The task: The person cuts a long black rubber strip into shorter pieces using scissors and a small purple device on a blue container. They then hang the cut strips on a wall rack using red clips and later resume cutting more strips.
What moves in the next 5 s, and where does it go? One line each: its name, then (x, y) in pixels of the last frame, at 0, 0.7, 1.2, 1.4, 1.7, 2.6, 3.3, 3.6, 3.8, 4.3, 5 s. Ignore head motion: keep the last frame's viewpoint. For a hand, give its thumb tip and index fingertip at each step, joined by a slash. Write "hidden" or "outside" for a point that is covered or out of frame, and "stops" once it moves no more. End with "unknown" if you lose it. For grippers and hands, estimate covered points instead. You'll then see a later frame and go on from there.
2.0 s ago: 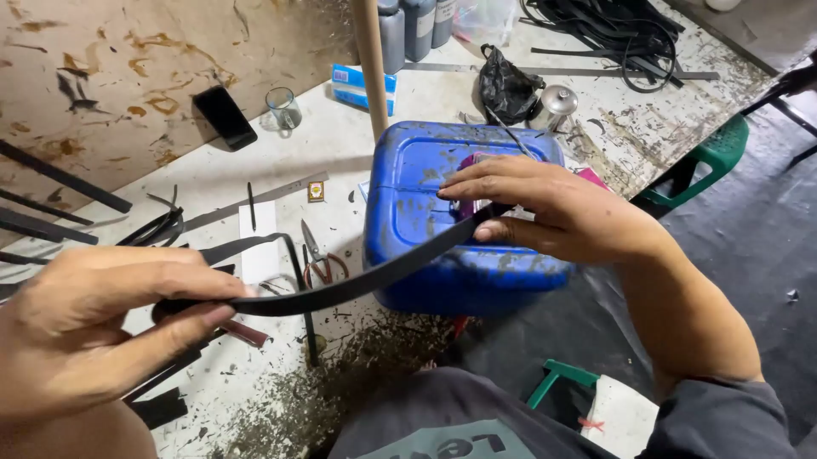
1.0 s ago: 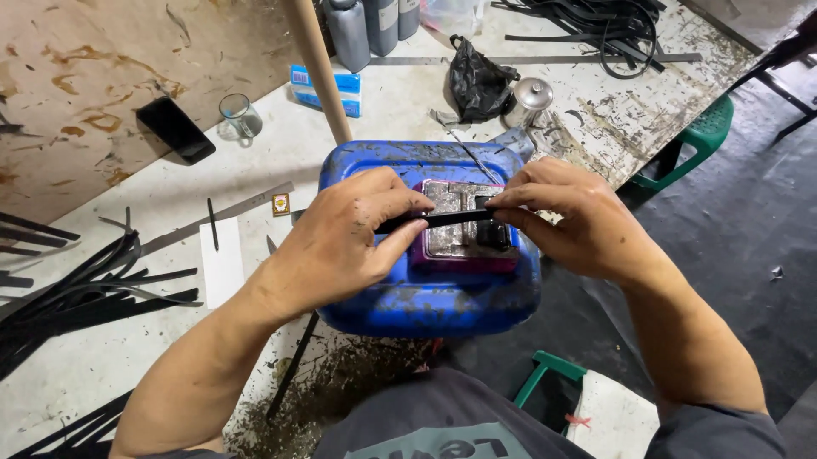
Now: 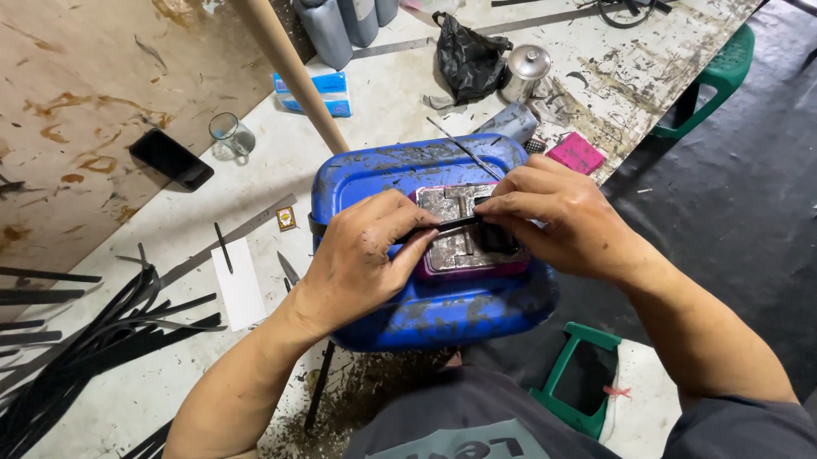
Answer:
long black rubber strip: (317, 228) (330, 223) (332, 221) (335, 222) (334, 219) (334, 224) (336, 230) (340, 236) (339, 235) (348, 237) (498, 222)
left hand: (435, 233)/(436, 223) (453, 227)/(442, 233) (473, 223)/(461, 234) (478, 224)/(468, 233) (478, 228)/(472, 231) stops
right hand: (489, 213)/(478, 213) (505, 217)/(502, 210) (523, 217)/(517, 210) (514, 221)/(506, 215) (526, 220)/(523, 214) (512, 218)/(502, 216) (533, 221)/(541, 213) (517, 223)/(519, 217) (532, 221)/(542, 213) (539, 219)/(547, 214) (537, 225)/(535, 214)

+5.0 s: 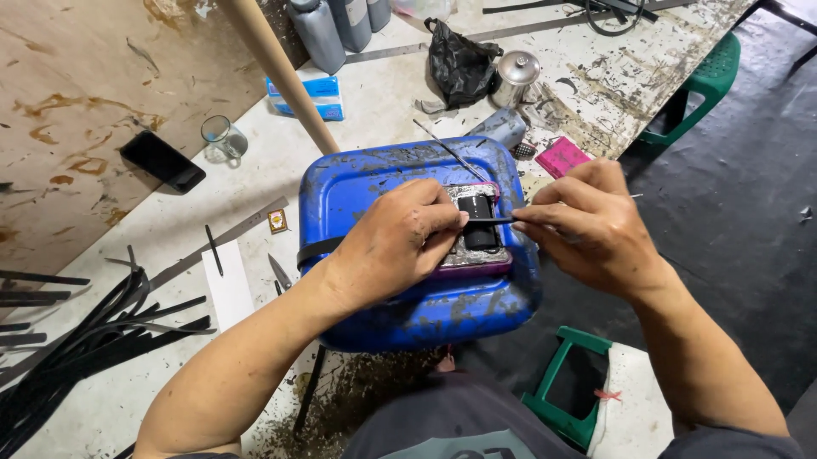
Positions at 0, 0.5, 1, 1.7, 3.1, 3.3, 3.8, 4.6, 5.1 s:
long black rubber strip: (479, 222) (480, 223) (486, 223) (485, 223) (490, 220) (491, 220) (490, 219) (490, 222) (493, 211)
left hand: (462, 224)/(457, 230) (464, 227)/(459, 233) (466, 226)/(460, 233) (467, 226)/(456, 233) (468, 225)/(458, 231) (466, 225)/(456, 231) (466, 224)/(462, 229) (464, 225)/(460, 229) (484, 202)/(470, 207)
right hand: (517, 225)/(515, 214) (516, 225)/(515, 216) (514, 224)/(513, 214) (504, 220)/(506, 218) (519, 221)/(524, 215) (520, 221)/(524, 215) (518, 221)/(521, 210) (392, 438)/(381, 420) (312, 380)/(308, 374)

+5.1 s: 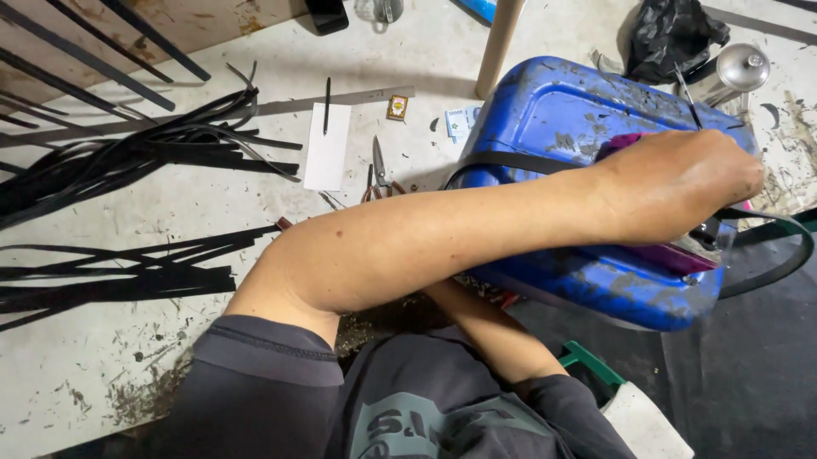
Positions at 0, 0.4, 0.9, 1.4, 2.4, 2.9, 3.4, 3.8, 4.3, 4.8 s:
long black rubber strip: (734, 213) (563, 173) (561, 179) (730, 220) (757, 215) stops
scissors with red-orange handles: (380, 182) (377, 174) (363, 172) (449, 341) outside outside outside outside outside outside
left hand: (728, 198)/(706, 196) (719, 202)/(719, 206) (705, 205)/(707, 215) (690, 210)/(691, 209) (721, 215)/(712, 217) (715, 215)/(723, 215) (716, 216)/(720, 214) (719, 215)/(721, 214) (714, 216)/(724, 216) (712, 217)/(722, 217)
right hand: (394, 275)/(390, 268) (360, 253)/(366, 258) (340, 244)/(363, 267) (465, 371)/(452, 328) outside outside outside outside outside outside

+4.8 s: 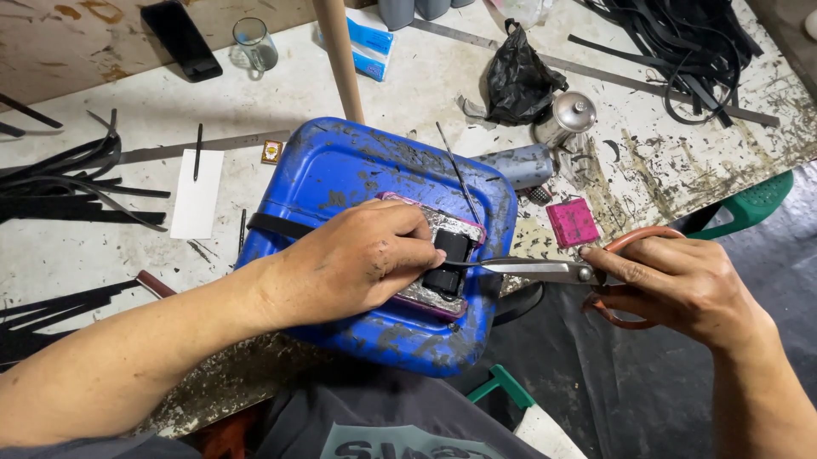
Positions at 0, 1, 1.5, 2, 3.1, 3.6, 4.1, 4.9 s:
long black rubber strip: (460, 264) (458, 264) (458, 265) (458, 265) (471, 266) (469, 267) (449, 264) (437, 271)
scissors with red-orange handles: (585, 273) (585, 271) (587, 273) (587, 273) (519, 267) (508, 263) stops
left hand: (430, 267)/(434, 267) (429, 270)/(432, 268) (429, 269)/(428, 269) (427, 268)/(431, 268) (434, 266)/(436, 268) (432, 259)/(428, 273) (426, 259)/(423, 270) (416, 263)/(410, 273)
right hand: (596, 294)/(591, 250) (592, 292)/(594, 250) (596, 287)/(596, 249) (594, 287)/(596, 249) (512, 272)/(522, 242) (571, 200)/(567, 194) (459, 263)/(461, 262) (451, 272)/(453, 274)

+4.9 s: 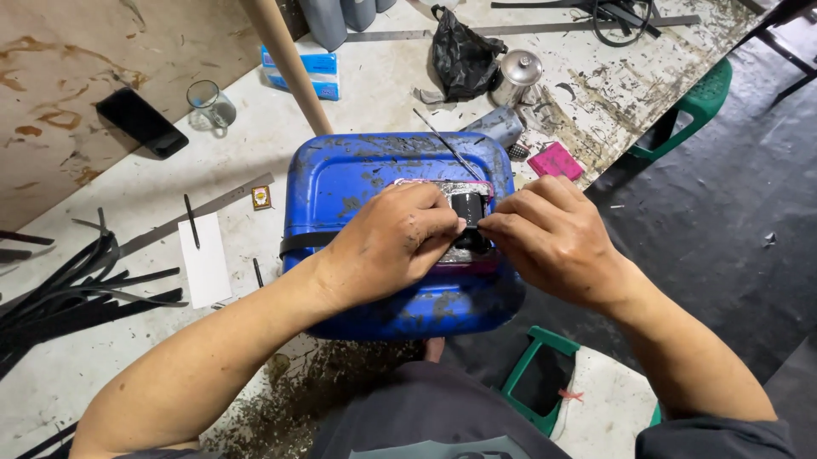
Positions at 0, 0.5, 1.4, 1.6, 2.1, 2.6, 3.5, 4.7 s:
long black rubber strip: (471, 228) (468, 229) (469, 229) (482, 228) (483, 229) (489, 228) (476, 227) (485, 226)
right hand: (486, 222)/(487, 225) (482, 225)/(484, 228) (482, 223)/(488, 230) (509, 224)/(514, 231) (509, 227)/(515, 234) (518, 223)/(522, 229) (493, 221)/(498, 229) (502, 223)/(508, 226)

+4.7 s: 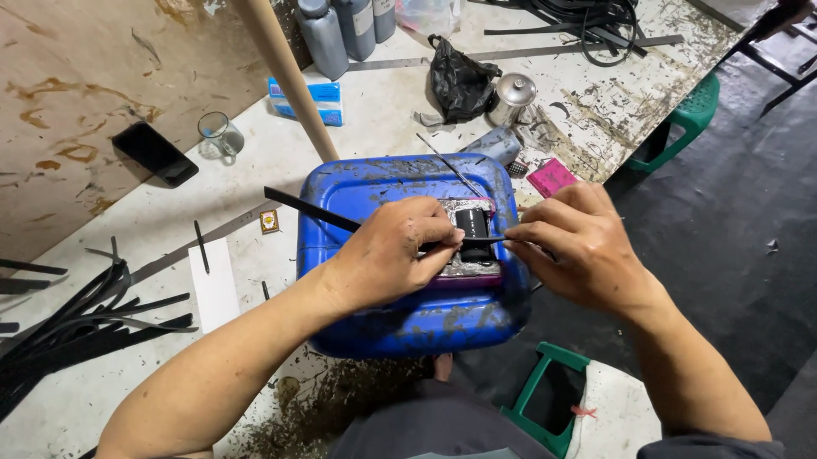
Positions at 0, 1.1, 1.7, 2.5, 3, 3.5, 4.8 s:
long black rubber strip: (492, 240) (479, 241) (484, 241) (477, 241) (483, 239) (493, 239) (550, 263)
left hand: (452, 243)/(451, 251) (453, 242)/(451, 250) (454, 242)/(453, 251) (455, 243)/(452, 250) (455, 242)/(454, 250) (451, 250)/(465, 252) (464, 268)/(484, 247)
right hand: (508, 237)/(514, 239) (485, 237)/(493, 244) (504, 238)/(510, 244) (489, 239)/(493, 243) (498, 238)/(504, 244) (510, 234)/(515, 241) (565, 265)/(570, 267)

